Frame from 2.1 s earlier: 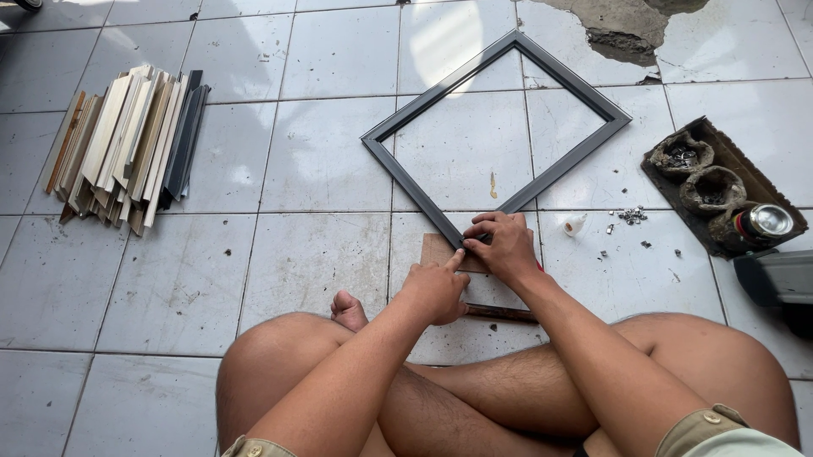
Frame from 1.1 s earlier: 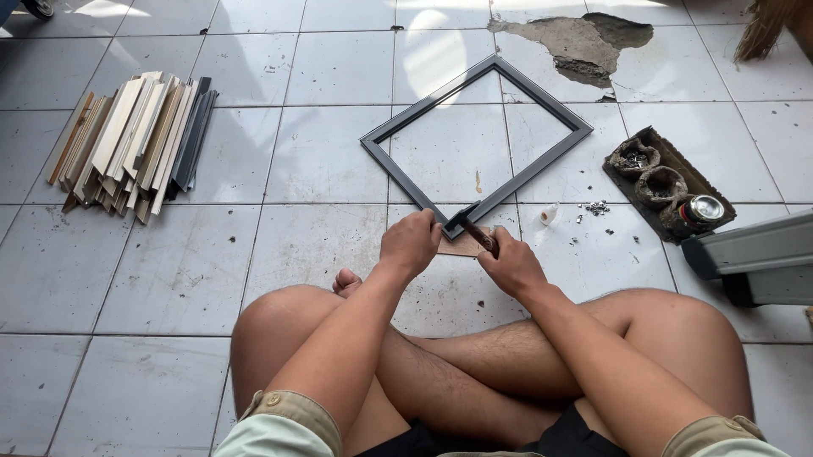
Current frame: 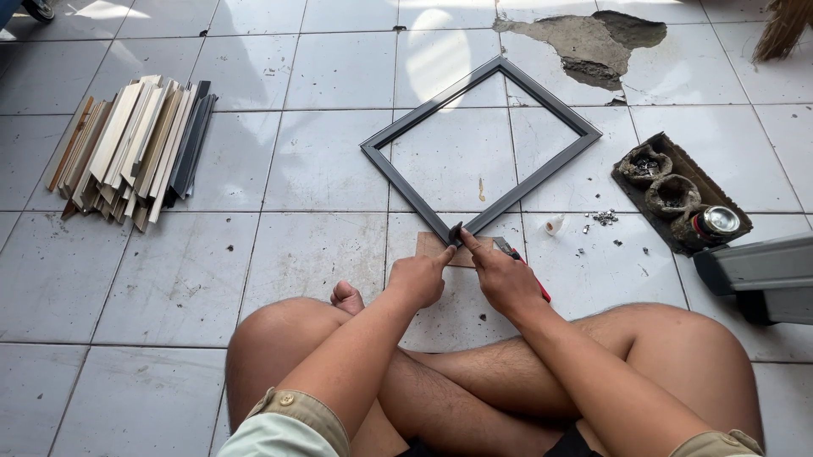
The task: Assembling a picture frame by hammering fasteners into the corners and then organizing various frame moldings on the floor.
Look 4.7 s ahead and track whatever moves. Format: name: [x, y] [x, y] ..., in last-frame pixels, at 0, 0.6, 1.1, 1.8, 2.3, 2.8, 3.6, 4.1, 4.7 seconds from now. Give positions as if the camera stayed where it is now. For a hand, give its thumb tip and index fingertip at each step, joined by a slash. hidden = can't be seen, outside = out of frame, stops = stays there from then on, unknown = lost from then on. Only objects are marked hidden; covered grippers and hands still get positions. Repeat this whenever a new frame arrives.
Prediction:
wooden-handled hammer: [480, 255] [484, 242] [483, 257] [477, 259] [479, 259] [479, 259] [459, 314] stops
left hand: [436, 281]/[448, 252] [438, 281]/[448, 252] [438, 280]/[446, 251] [439, 282]/[447, 255] [438, 282]/[445, 255] [436, 282]/[444, 253] [432, 243]/[431, 240] [428, 247]/[435, 245] [435, 259]/[440, 248]
right hand: [479, 255]/[463, 228] [478, 245]/[469, 212] [479, 256]/[466, 229] [477, 258]/[462, 231] [479, 259]/[468, 232] [477, 259]/[467, 233] [470, 258]/[475, 264] [634, 226]/[631, 224] [592, 214]/[590, 211]

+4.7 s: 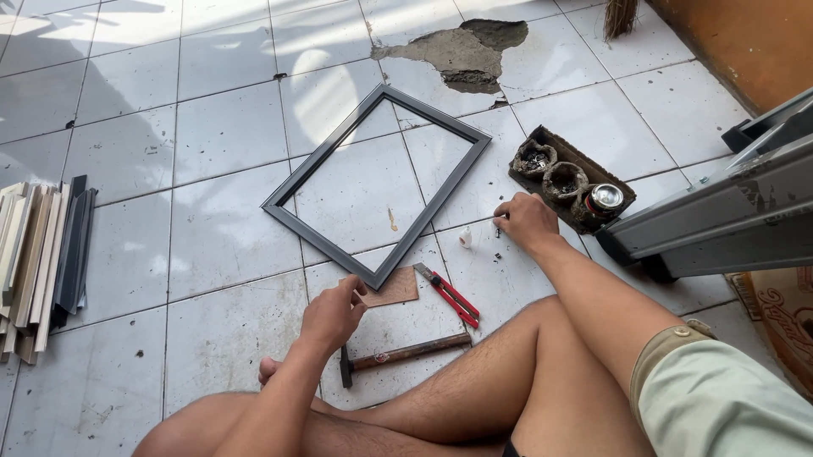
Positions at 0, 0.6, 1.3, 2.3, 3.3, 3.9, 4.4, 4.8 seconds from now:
wooden-handled hammer: [400, 353] [400, 353] [400, 353] [400, 353] [400, 353] [400, 353] [394, 356] [412, 283]
tiny metal fastener: [497, 218] [491, 191] [378, 273] [375, 285] [373, 285] [373, 280] [375, 281] hidden
left hand: [357, 309]/[360, 295] [356, 309]/[359, 298] [349, 307]/[360, 306] [350, 306]/[361, 302] [346, 311]/[356, 308] [349, 311]/[358, 312] [355, 305]/[357, 307] [350, 300]/[349, 291]
right hand: [501, 220]/[499, 217] [492, 198]/[492, 184] [388, 276]/[381, 271] [382, 286]/[380, 282] [380, 285]/[378, 280] [382, 278]/[379, 273] [394, 366]/[395, 348] [407, 303]/[422, 307]

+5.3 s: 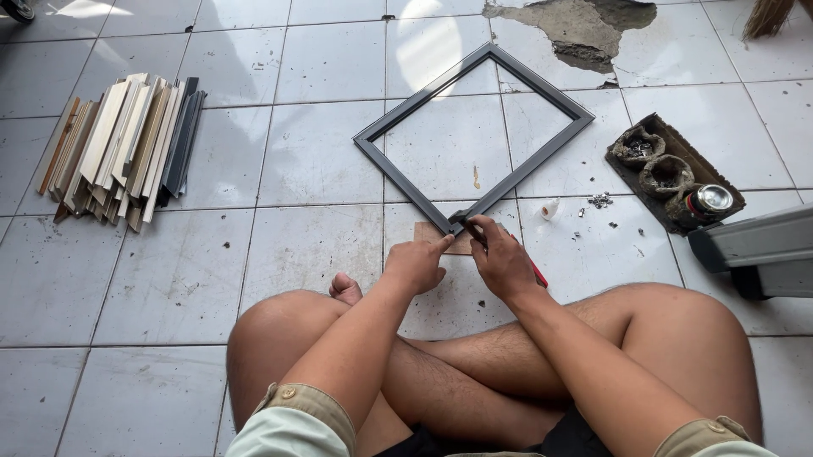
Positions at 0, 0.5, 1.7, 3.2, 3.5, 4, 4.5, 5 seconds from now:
dark gray picture frame: [474, 135] [474, 135] [474, 135] [474, 135] [472, 134] [476, 138] [480, 120] [427, 87]
wooden-handled hammer: [479, 237] [478, 241] [479, 239] [479, 244] [492, 263] [482, 295] stops
left hand: [438, 269]/[446, 239] [443, 273]/[446, 243] [443, 276]/[445, 245] [443, 273]/[446, 243] [425, 210]/[423, 222] [462, 226]/[459, 207] [490, 179]/[467, 182] [364, 143]/[401, 165]
right hand: [477, 241]/[472, 221] [474, 236]/[466, 221] [471, 236]/[461, 219] [474, 239]/[465, 226] [469, 261]/[468, 255] [453, 263]/[462, 272] [478, 243]/[479, 251] [530, 173]/[480, 174]

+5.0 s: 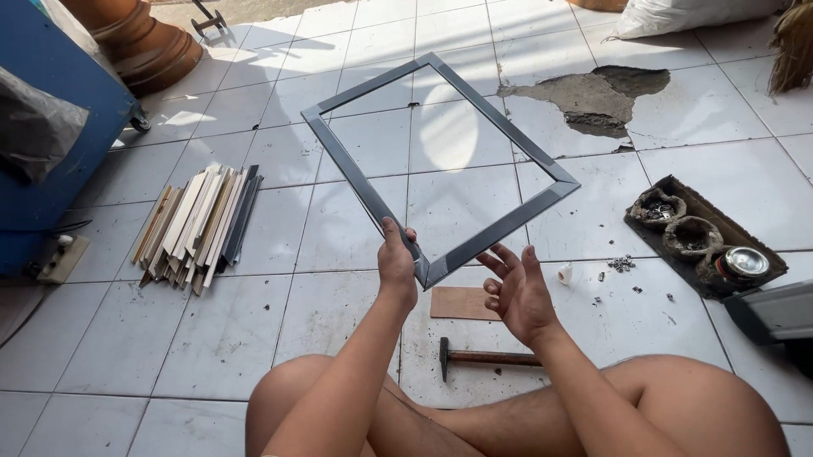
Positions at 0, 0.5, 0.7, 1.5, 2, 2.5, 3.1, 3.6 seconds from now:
dark gray picture frame: [438, 165] [496, 198] [507, 131] [412, 221] [477, 225] [486, 220] [446, 235] [450, 228]
left hand: [377, 221]/[412, 237] [409, 251]/[402, 260] [394, 220]/[419, 222] [399, 241]/[415, 244] [484, 271]/[475, 288] [369, 253]/[389, 264] [384, 296]/[405, 292] [424, 265]/[410, 260]
right hand: [530, 242]/[489, 240] [521, 252]/[518, 244] [513, 251]/[514, 238] [499, 303]/[497, 285] [548, 270]/[528, 266] [598, 237]/[571, 235] [463, 311]/[469, 311] [477, 295]/[478, 291]

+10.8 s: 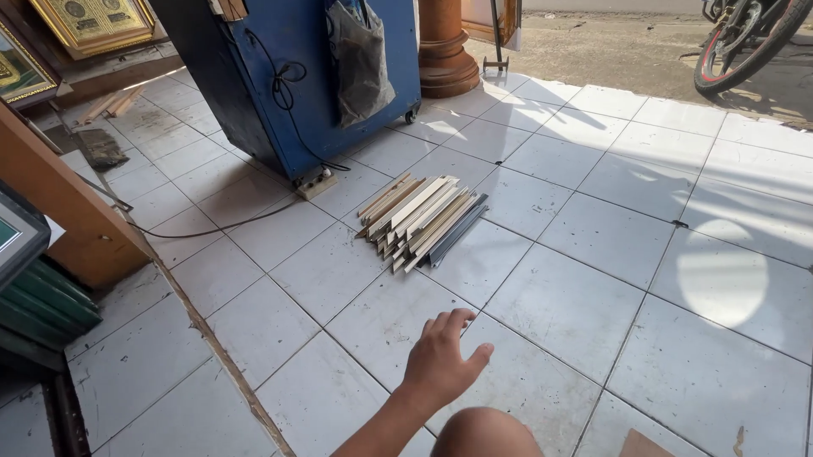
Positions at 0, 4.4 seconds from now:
pile of frame molding strips: [419, 221] [421, 239]

